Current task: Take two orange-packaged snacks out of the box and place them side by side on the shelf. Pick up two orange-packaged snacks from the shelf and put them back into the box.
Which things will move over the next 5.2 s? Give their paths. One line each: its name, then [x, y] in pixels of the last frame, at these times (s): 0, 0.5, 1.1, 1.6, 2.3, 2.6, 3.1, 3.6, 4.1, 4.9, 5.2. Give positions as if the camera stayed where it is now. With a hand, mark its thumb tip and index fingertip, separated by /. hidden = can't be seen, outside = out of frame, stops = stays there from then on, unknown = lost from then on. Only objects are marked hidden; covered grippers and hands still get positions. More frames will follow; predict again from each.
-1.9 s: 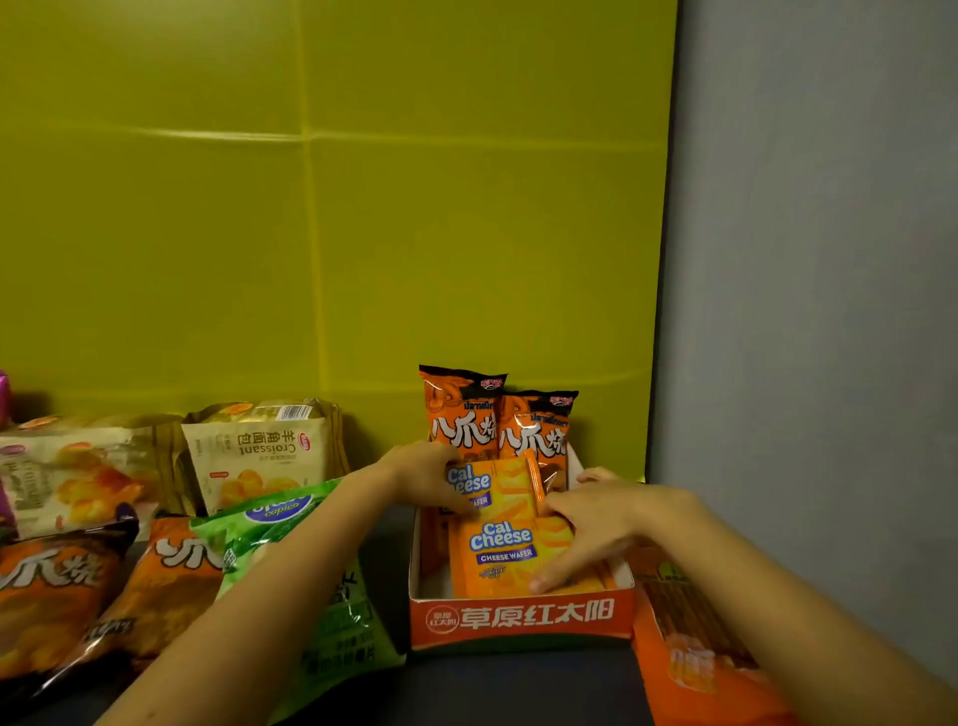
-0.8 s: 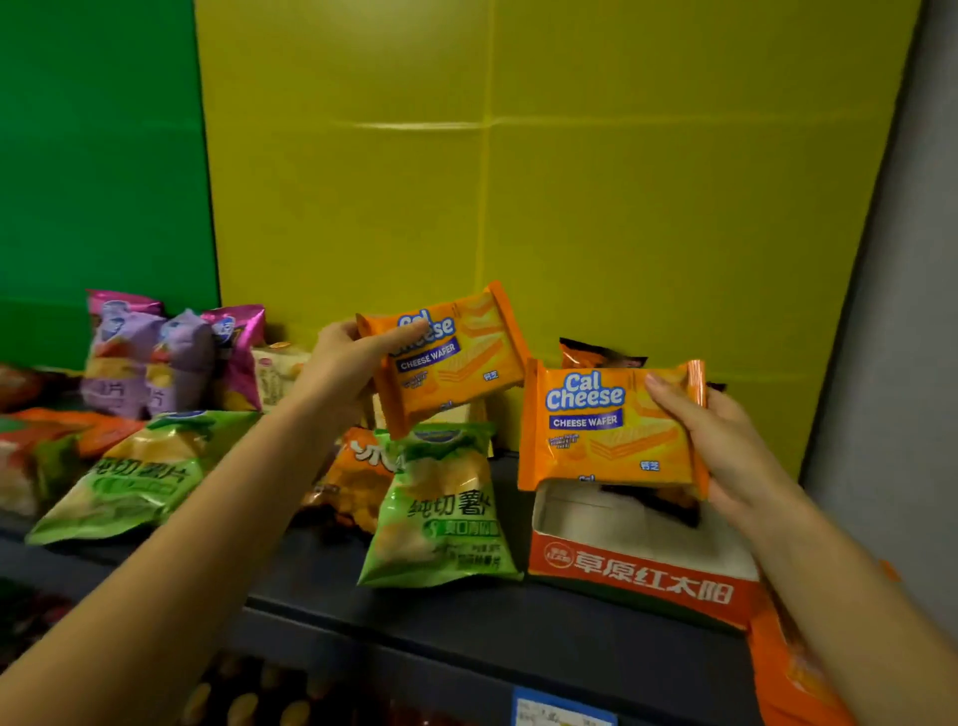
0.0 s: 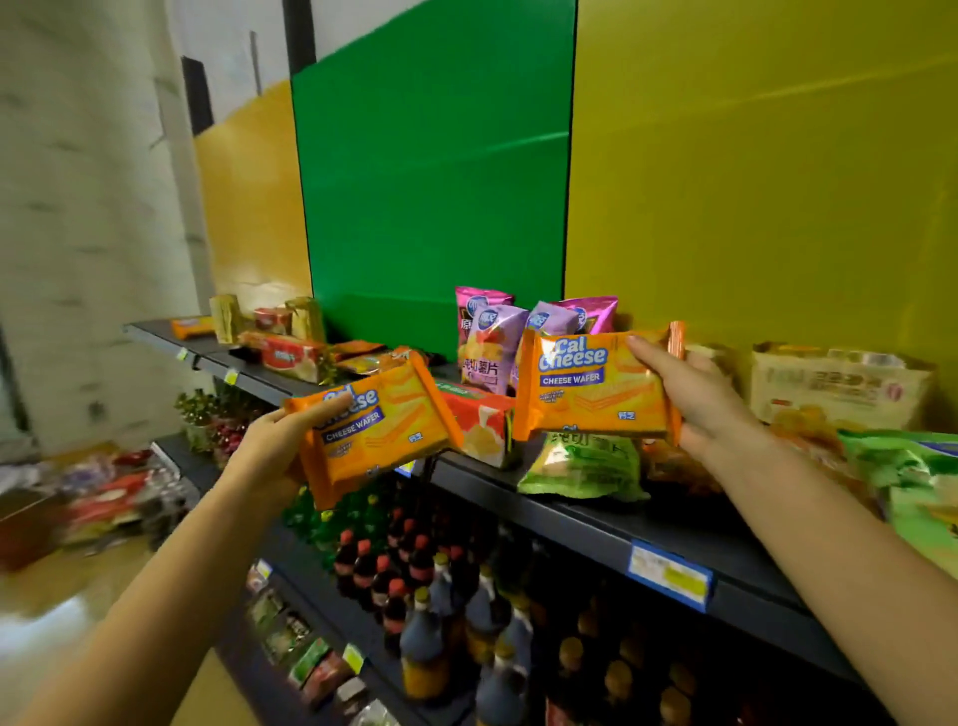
orange Cal Cheese wafer pack: [374, 425] [245, 380] [259, 303] [316, 300] [369, 347] [373, 361] [382, 361] stops
orange Cal Cheese wafer pack: [599, 383] [426, 340] [386, 297] [394, 299] [412, 324] [412, 340] [409, 347] stops
orange and black snack bag: hidden hidden [398, 371] [398, 371] [398, 371] [398, 371] [398, 371] [398, 371] [383, 335] [340, 323] [336, 331]
left hand: [354, 400]/[349, 408] [223, 358]/[221, 368] [246, 285]/[242, 288] [310, 286]/[307, 288] [359, 330]/[368, 340] [369, 346]/[360, 346] [365, 340]/[367, 335] [323, 314]/[334, 318] [297, 323]/[306, 327] [249, 325]/[259, 339] [261, 342]/[266, 349]
right hand: [622, 335]/[620, 342] [427, 305]/[436, 312] [385, 271]/[393, 280] [404, 282]/[404, 287] [420, 314]/[425, 319] [418, 328]/[438, 332] [415, 328]/[432, 331] [371, 352]/[420, 349] [370, 333]/[405, 314] [325, 325]/[359, 305] [324, 332]/[355, 310]

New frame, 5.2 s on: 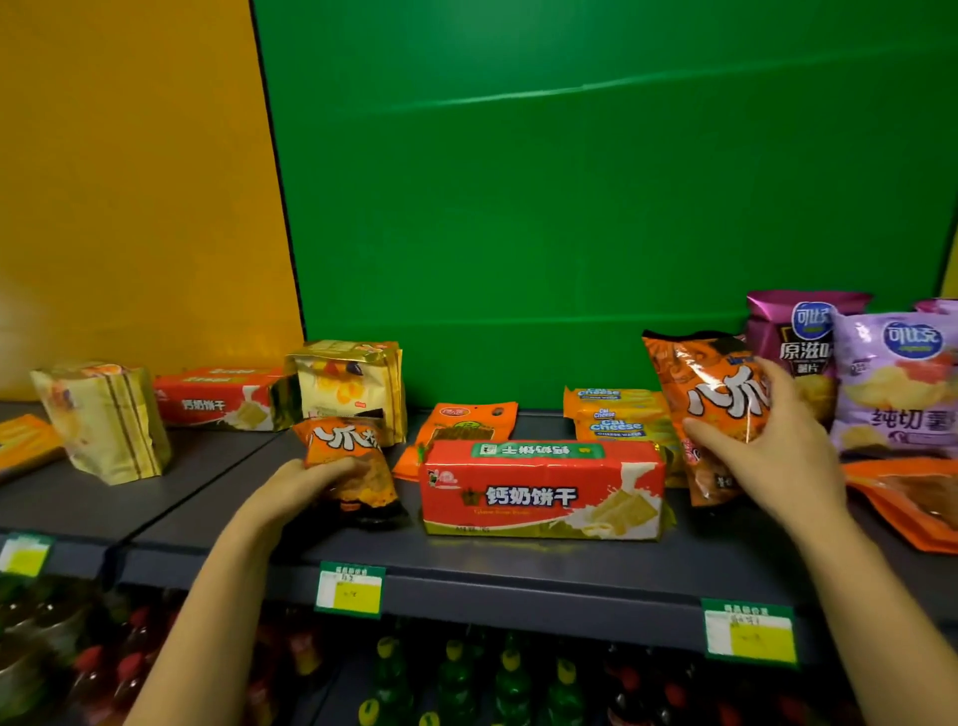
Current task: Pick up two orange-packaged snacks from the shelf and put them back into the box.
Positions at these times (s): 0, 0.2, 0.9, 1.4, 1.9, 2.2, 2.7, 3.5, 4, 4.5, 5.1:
orange and black snack bag: [714, 415] [717, 418] outside hidden hidden hidden hidden outside outside outside outside
orange and black snack bag: [350, 466] [344, 462] [729, 335] outside outside outside outside outside outside outside outside
left hand: [372, 468]/[362, 478] [361, 467]/[344, 458] [765, 347]/[716, 315] outside unknown
right hand: [680, 421]/[749, 360] [685, 425]/[762, 366] outside unknown

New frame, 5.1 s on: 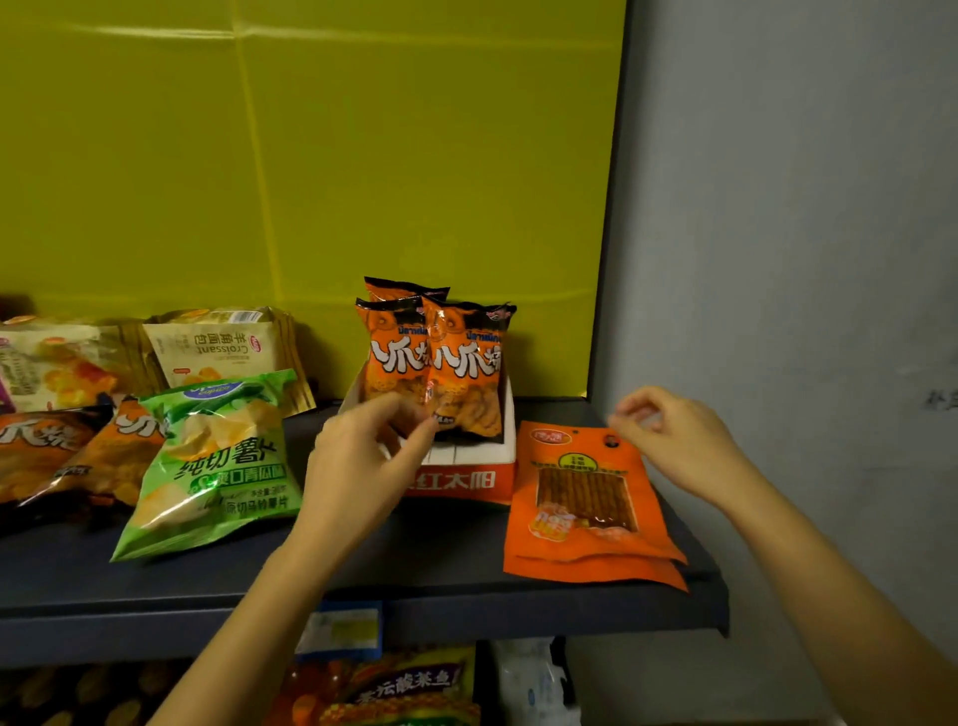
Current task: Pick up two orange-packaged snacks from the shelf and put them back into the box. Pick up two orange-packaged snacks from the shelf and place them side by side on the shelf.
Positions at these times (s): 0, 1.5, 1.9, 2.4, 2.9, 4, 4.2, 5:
orange spicy stick packet: [584, 494] [665, 503] [632, 466] [282, 511] outside outside outside outside
orange spicy stick packet: [591, 569] [591, 538] [518, 486] outside hidden hidden hidden outside
left hand: [441, 415]/[431, 426] [618, 524]/[623, 502] [496, 505]/[522, 485] unknown
right hand: [606, 415]/[612, 410] [726, 518]/[720, 516] [705, 469]/[694, 468] [338, 502]/[322, 490] outside outside outside outside

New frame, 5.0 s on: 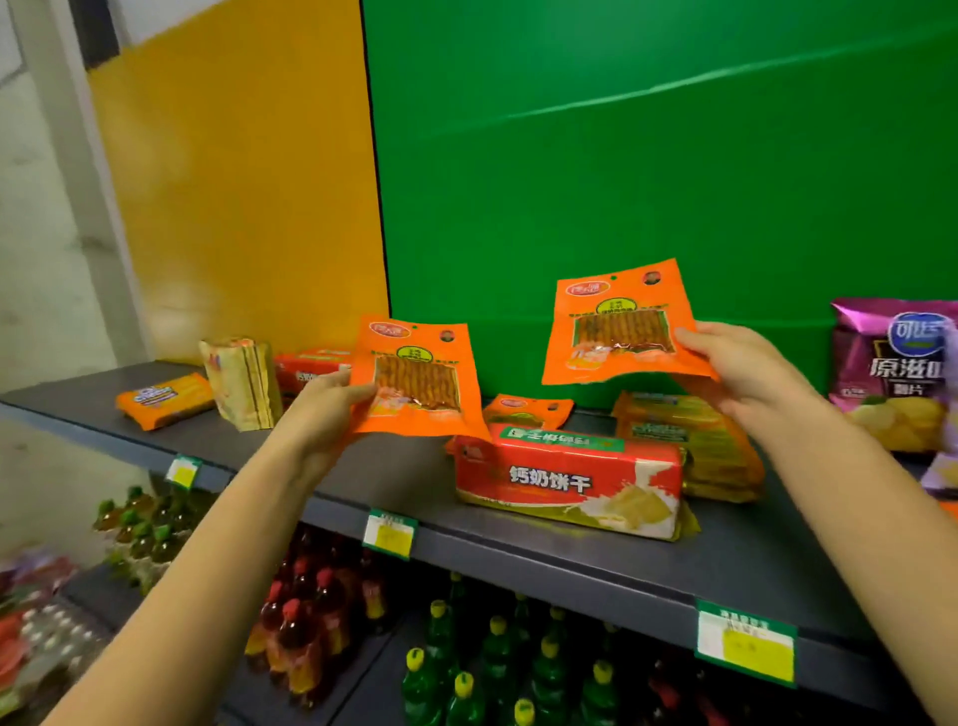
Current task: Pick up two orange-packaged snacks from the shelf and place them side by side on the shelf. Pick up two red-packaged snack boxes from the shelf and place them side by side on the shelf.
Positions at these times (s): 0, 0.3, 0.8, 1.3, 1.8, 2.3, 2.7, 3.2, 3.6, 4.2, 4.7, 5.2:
orange spicy stick packet: [623, 325] [601, 318] [549, 373] [526, 416] stops
orange spicy stick packet: [416, 380] [469, 356] [481, 414] [471, 449] hidden hidden hidden hidden hidden hidden hidden hidden
red calcium milk biscuit pack: [569, 482] [569, 482] [569, 482] [569, 482] [569, 482] [543, 466] [660, 463] outside hidden hidden [673, 491] [274, 463]
red calcium milk biscuit pack: outside outside outside outside outside outside outside outside outside outside [416, 421] [61, 465]
left hand: [380, 387]/[393, 371] [439, 354]/[449, 351] [475, 410]/[477, 410] [469, 408]/[473, 421] [469, 405]/[463, 411] [463, 398]/[463, 399] [510, 373]/[514, 380] outside outside outside [394, 454]/[358, 380] outside
right hand: [667, 331]/[656, 330] [633, 319]/[623, 317] [563, 363]/[551, 363] [545, 412]/[532, 408] [514, 362]/[539, 386] [545, 483]/[578, 426] [662, 504]/[719, 414] unknown

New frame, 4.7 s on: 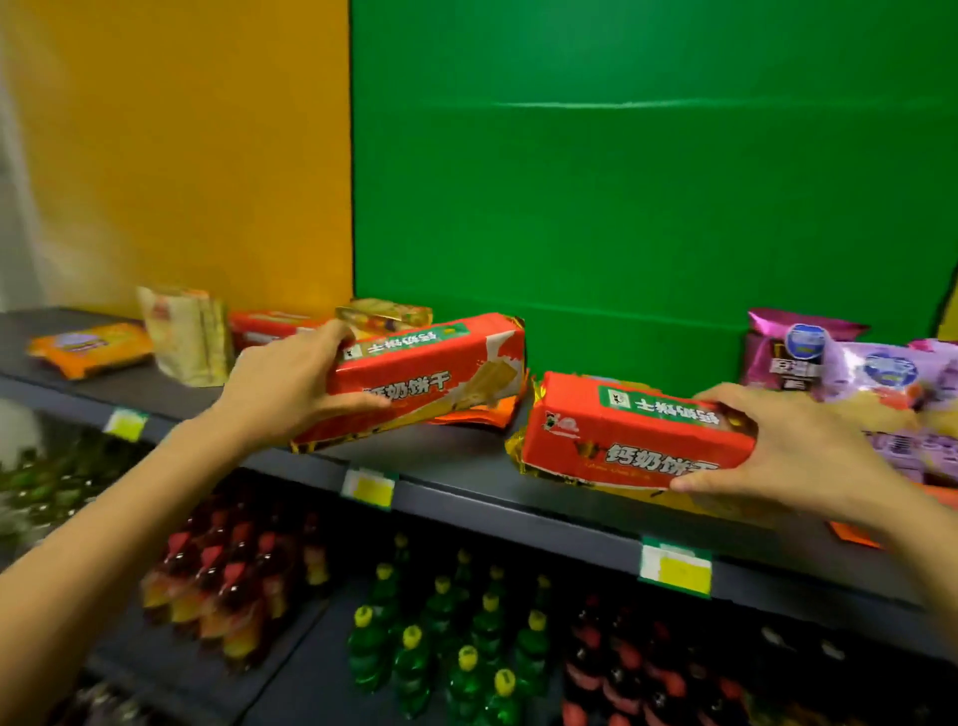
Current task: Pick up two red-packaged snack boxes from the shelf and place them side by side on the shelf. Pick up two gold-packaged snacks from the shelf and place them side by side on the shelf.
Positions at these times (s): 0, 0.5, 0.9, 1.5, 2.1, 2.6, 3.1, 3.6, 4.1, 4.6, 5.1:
red calcium milk biscuit pack: [641, 442] [267, 411] [247, 349] [261, 321] [237, 329] [150, 287] stops
red calcium milk biscuit pack: [412, 379] outside outside [42, 329] [65, 339] [67, 339] [63, 334] [132, 328] [141, 327] [158, 326] [160, 319]
gold croissant bag: [186, 335] [186, 335] [186, 335] [186, 335] [186, 335] [187, 323] [224, 287] [264, 290] [261, 337] [279, 374] [289, 376]
gold croissant bag: [385, 317] [385, 317] [385, 317] [385, 317] [385, 317] [385, 317] [385, 317] [385, 317] [385, 317] [385, 317] [370, 336]
left hand: [399, 404]/[357, 337] outside outside outside/[44, 310] [26, 352]/[83, 320] [45, 347]/[87, 328] [41, 353]/[101, 320] [135, 345]/[183, 310] [134, 336]/[210, 316] [223, 327]/[245, 293] [354, 323]/[363, 284]
right hand: [659, 484]/[675, 409] [259, 448]/[315, 379] [238, 365]/[304, 326] [262, 328]/[309, 313] [218, 331]/[253, 326] [141, 308]/[208, 286] [191, 261]/[236, 239] [215, 260]/[285, 255] [214, 308]/[279, 284] [219, 339]/[309, 320] [242, 348]/[333, 297]

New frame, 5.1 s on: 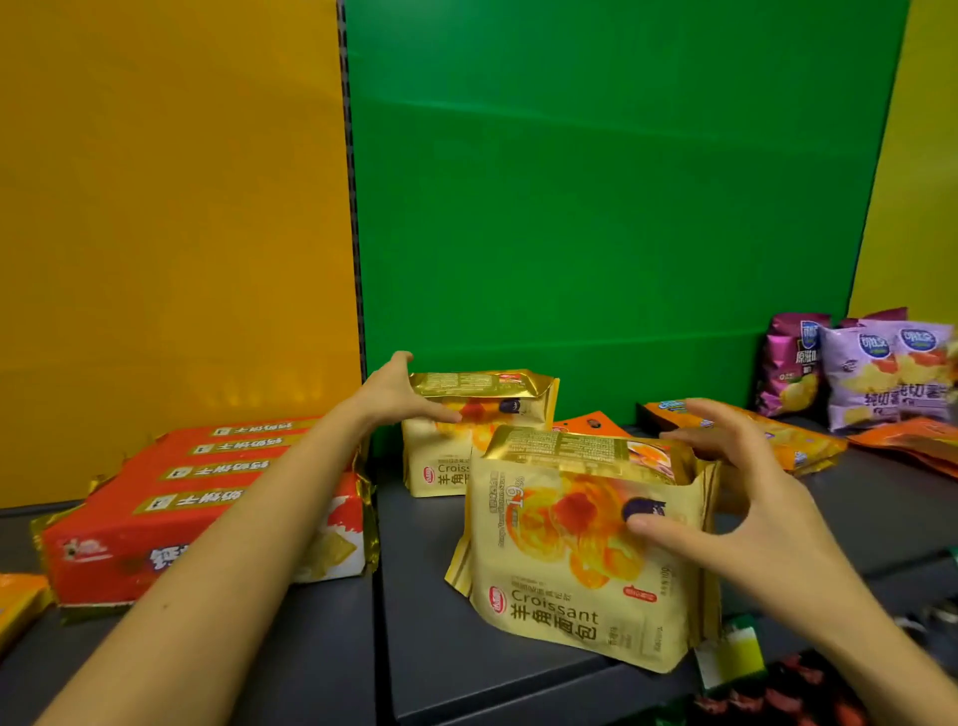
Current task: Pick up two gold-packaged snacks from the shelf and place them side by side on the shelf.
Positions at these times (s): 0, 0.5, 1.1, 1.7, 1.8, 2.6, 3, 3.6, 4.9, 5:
gold croissant bag: [587, 542] [543, 525] [878, 465] outside outside outside outside outside outside outside
gold croissant bag: [476, 427] [477, 415] [600, 367] outside outside outside outside outside outside outside
left hand: [464, 415]/[414, 354] [460, 400]/[429, 365] [590, 305]/[550, 280] outside/[921, 319] outside outside outside outside outside/[955, 338] outside/[950, 337]
right hand: [636, 537]/[666, 394] [568, 551]/[593, 464] [936, 490]/[949, 429] outside outside outside outside outside outside outside

